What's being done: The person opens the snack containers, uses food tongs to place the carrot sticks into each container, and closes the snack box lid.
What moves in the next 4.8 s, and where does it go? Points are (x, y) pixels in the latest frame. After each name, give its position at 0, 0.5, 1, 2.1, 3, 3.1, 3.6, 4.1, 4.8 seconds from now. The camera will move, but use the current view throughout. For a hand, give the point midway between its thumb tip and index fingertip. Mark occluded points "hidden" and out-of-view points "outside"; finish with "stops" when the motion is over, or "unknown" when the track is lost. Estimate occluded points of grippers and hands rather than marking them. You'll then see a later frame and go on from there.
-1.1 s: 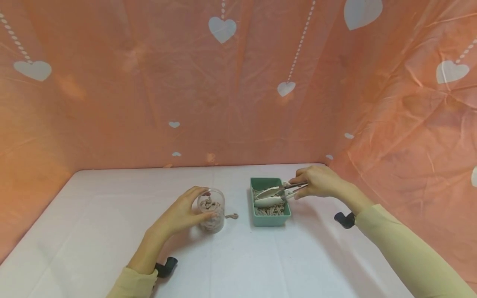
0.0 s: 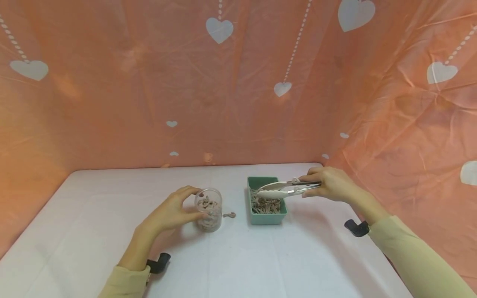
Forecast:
white-tipped metal food tongs: (289, 189) (292, 185) (292, 184) (265, 170) (232, 186) (231, 186) (228, 186) (232, 187) (289, 169)
small bunch of brownish snack sticks: (258, 195) (262, 191) (262, 189) (230, 180) (204, 197) (202, 198) hidden hidden hidden
right hand: (298, 190) (302, 188) (303, 186) (282, 174) (248, 188) (246, 189) (243, 189) (249, 189) (295, 179)

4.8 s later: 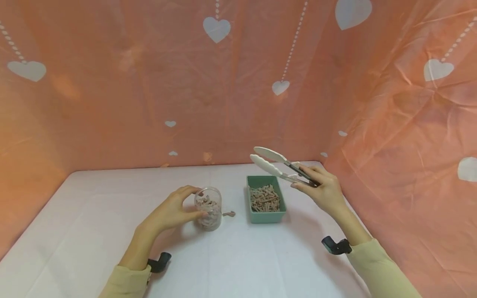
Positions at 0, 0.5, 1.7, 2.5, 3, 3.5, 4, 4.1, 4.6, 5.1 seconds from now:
white-tipped metal food tongs: (285, 169) (312, 175) (310, 199) (306, 195) stops
clear round plastic lid: hidden hidden hidden (164, 227) (164, 227) (163, 226) (163, 225) (163, 225) (165, 209) (180, 188)
left hand: (200, 203) (201, 202) (201, 202) (176, 198) (164, 221) (162, 228) (163, 228) (163, 227) (165, 209) (184, 188)
right hand: (293, 177) (318, 183) (313, 204) (292, 174) (227, 197) (210, 208) stops

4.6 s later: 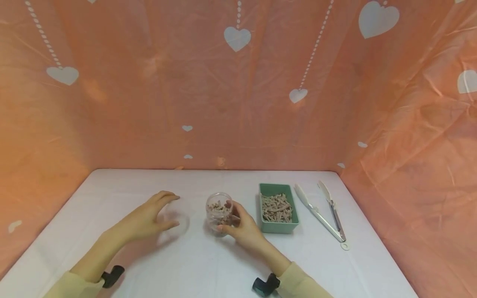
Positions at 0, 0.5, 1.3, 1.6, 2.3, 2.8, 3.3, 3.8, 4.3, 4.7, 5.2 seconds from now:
clear round plastic lid: (176, 212) (192, 192) (219, 201) stops
left hand: (176, 211) (196, 191) (217, 202) stops

